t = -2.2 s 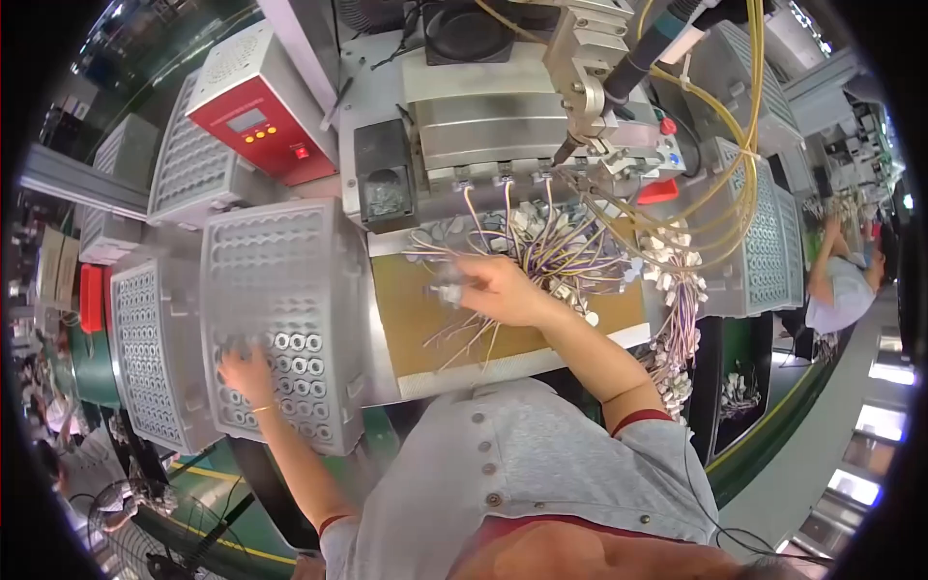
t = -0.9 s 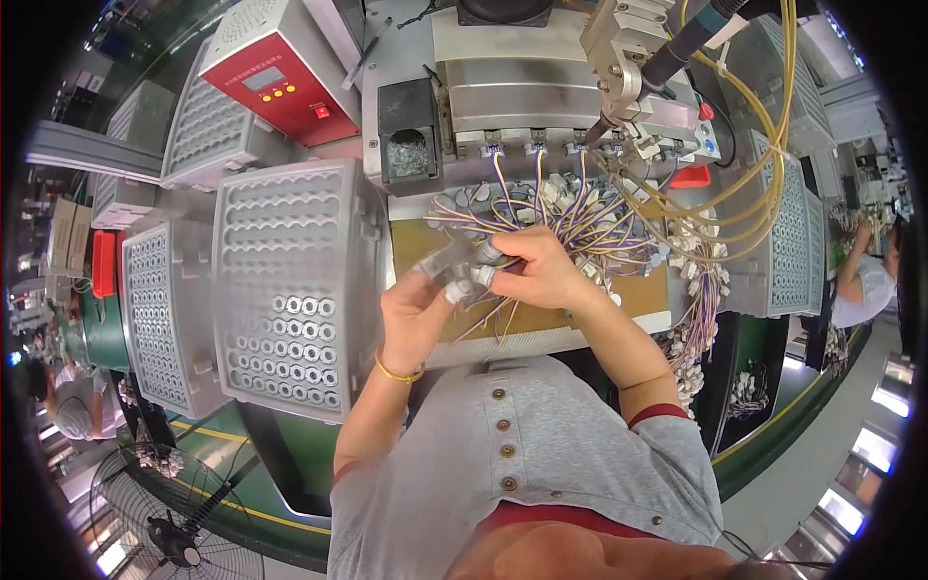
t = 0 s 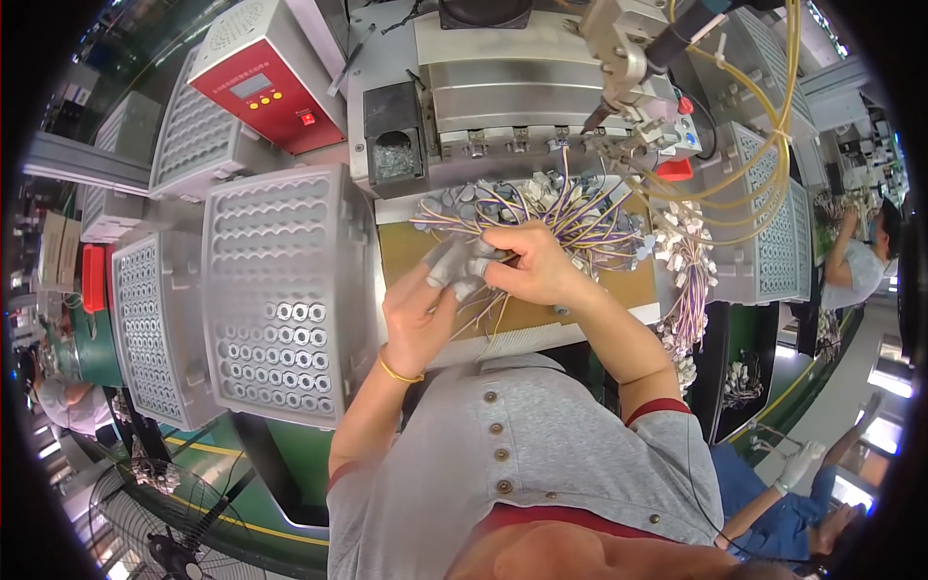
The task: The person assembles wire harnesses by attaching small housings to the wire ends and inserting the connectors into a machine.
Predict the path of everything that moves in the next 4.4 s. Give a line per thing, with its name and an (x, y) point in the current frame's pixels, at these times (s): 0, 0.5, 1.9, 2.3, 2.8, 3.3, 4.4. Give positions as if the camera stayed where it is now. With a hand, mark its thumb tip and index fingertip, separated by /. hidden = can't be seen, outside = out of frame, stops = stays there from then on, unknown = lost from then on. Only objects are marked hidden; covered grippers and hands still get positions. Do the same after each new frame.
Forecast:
purple and yellow wire harness: (503, 257) (483, 262) (492, 190) stops
purple and yellow wire harness: hidden hidden (464, 279) (461, 272) (478, 263) (488, 265) (479, 279)
small round metal housing: (463, 261) (443, 253) (479, 147) stops
small round metal housing: hidden hidden hidden (251, 316) (373, 272) (439, 270) (441, 276)
left hand: (453, 284)/(457, 251) (430, 251)/(440, 232) (403, 289)/(407, 268) (268, 312)/(250, 310) (371, 280)/(369, 264) (436, 284)/(432, 257) (436, 287)/(435, 263)
right hand: (485, 269)/(492, 260) (462, 261)/(451, 257) (450, 285)/(445, 275) (448, 276)/(454, 268) (458, 274)/(454, 266) (459, 276)/(459, 269) (463, 296)/(456, 283)

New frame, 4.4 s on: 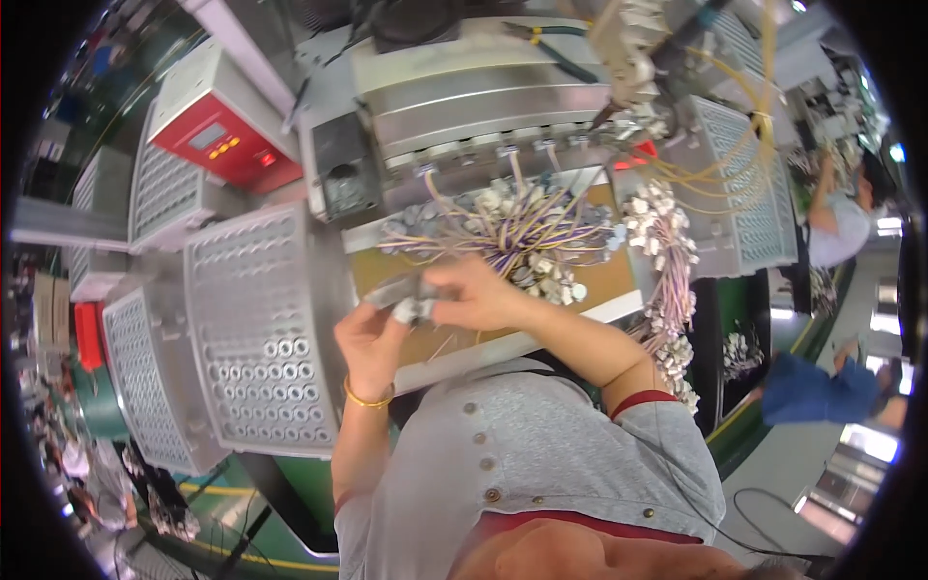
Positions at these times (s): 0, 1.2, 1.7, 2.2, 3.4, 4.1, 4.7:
purple and yellow wire harness: (450, 294) (483, 243) (505, 215) (494, 216) (474, 199) stops
purple and yellow wire harness: hidden hidden hidden hidden (490, 263) (501, 270) (537, 225)
small round metal housing: (410, 297) (450, 224) (488, 171) (476, 177) (468, 156) stops
small round metal housing: hidden hidden hidden hidden (335, 307) (465, 270) (518, 200)
left hand: (407, 308)/(403, 285) (416, 309)/(416, 301) (415, 309)/(414, 290) (416, 312)/(412, 292) (329, 313)/(317, 291) (455, 287)/(451, 263) (490, 276)/(483, 240)
right hand: (436, 313)/(427, 301) (453, 243)/(458, 234) (499, 179)/(493, 184) (480, 186)/(493, 195) (471, 272)/(466, 265) (480, 282)/(477, 272) (520, 209)/(512, 202)

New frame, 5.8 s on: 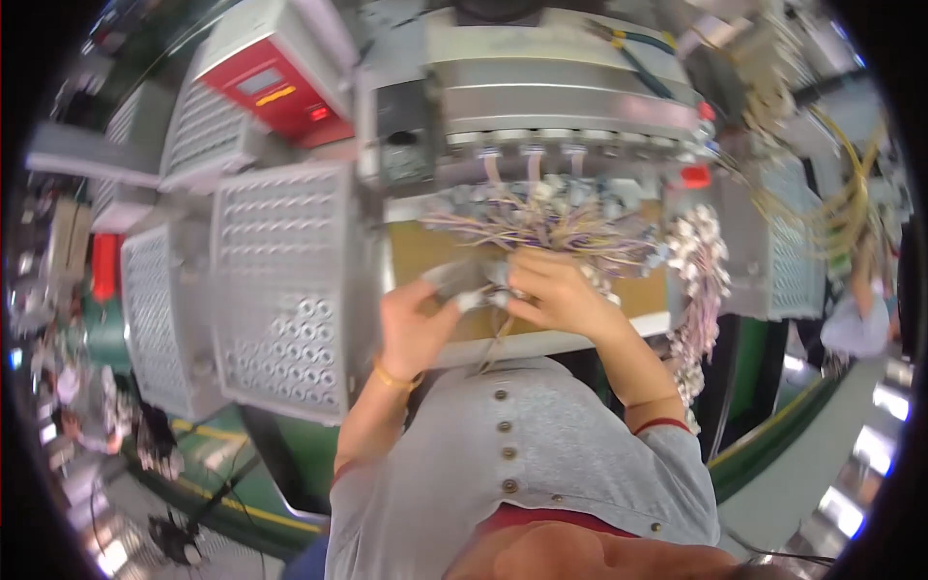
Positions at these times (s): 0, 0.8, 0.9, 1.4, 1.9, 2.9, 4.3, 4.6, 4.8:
purple and yellow wire harness: (516, 296) (531, 277) (533, 278) (552, 280) (555, 275) (620, 193) stops
small round metal housing: hidden (396, 278) (454, 280) (510, 285) (529, 263) (629, 153) stops
small round metal housing: hidden hidden hidden hidden hidden hidden (308, 323) (473, 283) (484, 283)
left hand: (456, 297)/(457, 278) (394, 281)/(385, 251) (445, 283)/(442, 253) (487, 297)/(489, 265) (510, 266)/(514, 238) (468, 295)/(459, 297) (326, 303)/(314, 293) (472, 295)/(466, 262) (484, 298)/(478, 265)
right hand: (513, 280)/(518, 274) (509, 273)/(504, 263) (510, 276)/(509, 269) (515, 285)/(523, 282) (535, 269)/(520, 239) (593, 225)/(599, 223) (518, 284)/(507, 272) (509, 283)/(507, 277) (508, 286)/(510, 279)

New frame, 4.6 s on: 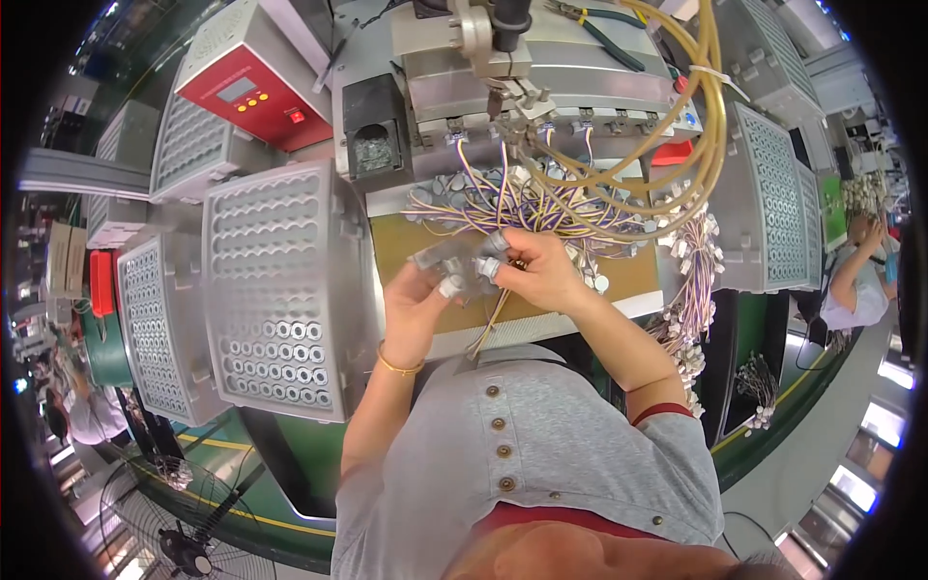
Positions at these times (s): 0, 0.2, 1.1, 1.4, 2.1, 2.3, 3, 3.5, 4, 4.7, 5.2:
purple and yellow wire harness: (515, 264) (516, 263) (510, 266) (521, 250) (610, 201) (612, 192) hidden hidden hidden hidden hidden
purple and yellow wire harness: hidden hidden hidden hidden hidden hidden (451, 270) (484, 300) (499, 270) (513, 270) (532, 273)
small round metal housing: (452, 268) (464, 267) (474, 265) (487, 245) (629, 164) (626, 148) hidden hidden hidden hidden hidden
small round metal housing: hidden hidden hidden hidden hidden hidden hidden (223, 333) (422, 275) (453, 280) (485, 258)
left hand: (452, 279)/(445, 248) (464, 282)/(457, 250) (462, 270)/(465, 247) (480, 257)/(487, 229) (510, 283)/(518, 263) (477, 285)/(480, 275) (379, 317)/(388, 294) (229, 332)/(217, 333) (414, 287)/(411, 254) (451, 299)/(442, 254) (472, 267)/(481, 245)
right hand: (490, 266)/(488, 260) (488, 268)/(490, 262) (491, 278)/(488, 274) (501, 257)/(490, 249) (637, 163)/(636, 166) (634, 155)/(631, 160) (496, 270)/(489, 244) (467, 311)/(481, 305) (467, 275)/(466, 271) (481, 278)/(483, 273) (499, 276)/(496, 268)

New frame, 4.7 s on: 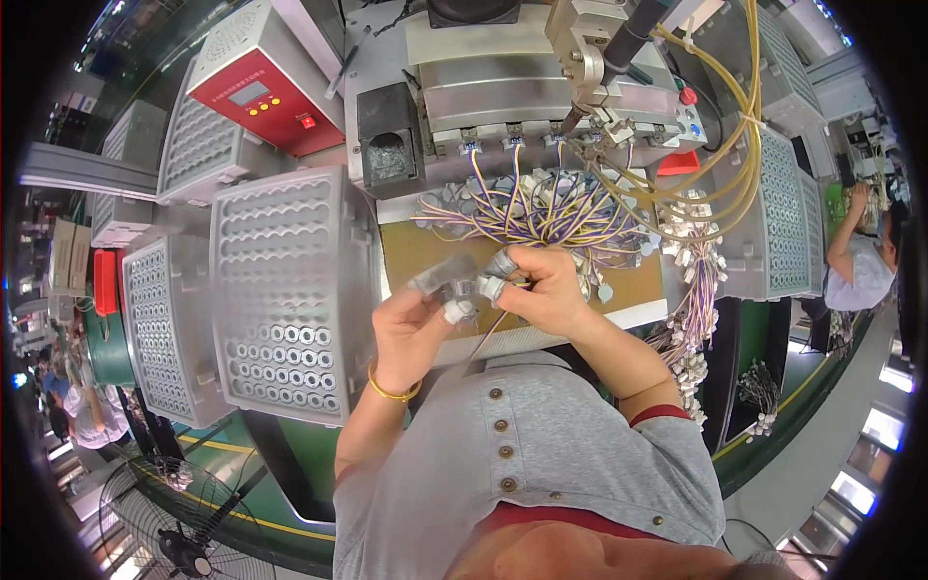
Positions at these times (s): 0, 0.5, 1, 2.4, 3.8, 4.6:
purple and yellow wire harness: (522, 280) (541, 283) (640, 205) hidden hidden hidden
purple and yellow wire harness: hidden hidden hidden hidden (459, 265) (479, 276)
small round metal housing: (464, 289) (496, 267) (660, 165) hidden hidden hidden
small round metal housing: hidden hidden hidden hidden (276, 312) (436, 277)
left hand: (462, 307)/(453, 264) (483, 276)/(492, 255) (551, 291)/(552, 249) (491, 283)/(491, 260) (287, 321)/(276, 305) (434, 293)/(430, 264)
right hand: (492, 287)/(493, 282) (510, 286)/(507, 278) (669, 172)/(664, 173) (662, 149)/(652, 155) (444, 274)/(460, 268) (460, 287)/(473, 278)

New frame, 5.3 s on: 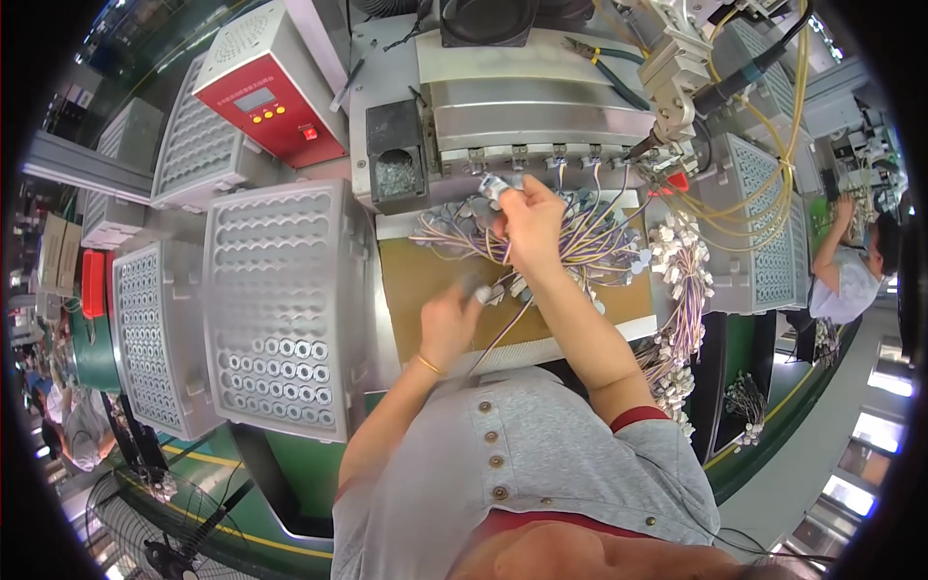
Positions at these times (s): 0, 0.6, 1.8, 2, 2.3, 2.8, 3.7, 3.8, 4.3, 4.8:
purple and yellow wire harness: (509, 238) (496, 229) (481, 212) stops
purple and yellow wire harness: hidden hidden (501, 280) (475, 288) (476, 292) (501, 285) (526, 267) (536, 259) (532, 225) (524, 206)
small round metal housing: (493, 187) (484, 183) (477, 166) stops
small round metal housing: hidden hidden hidden hidden (244, 345) (447, 290) (503, 239) (516, 224) (527, 178) (516, 163)
left hand: (476, 297)/(473, 285) (423, 302)/(418, 294) (318, 312)/(303, 307) (253, 352)/(240, 353) (255, 345)/(237, 340) (444, 305)/(435, 274) (469, 287)/(472, 256) (473, 291)/(472, 260) (455, 328)/(462, 320) (417, 322)/(423, 296)
right hand: (497, 196)/(501, 203) (488, 196)/(501, 204) (476, 294)/(478, 283) (463, 300)/(460, 288) (463, 302)/(462, 292) (476, 293)/(479, 286) (502, 243)/(498, 235) (515, 227)/(511, 224) (531, 181)/(522, 186) (470, 303)/(473, 292)

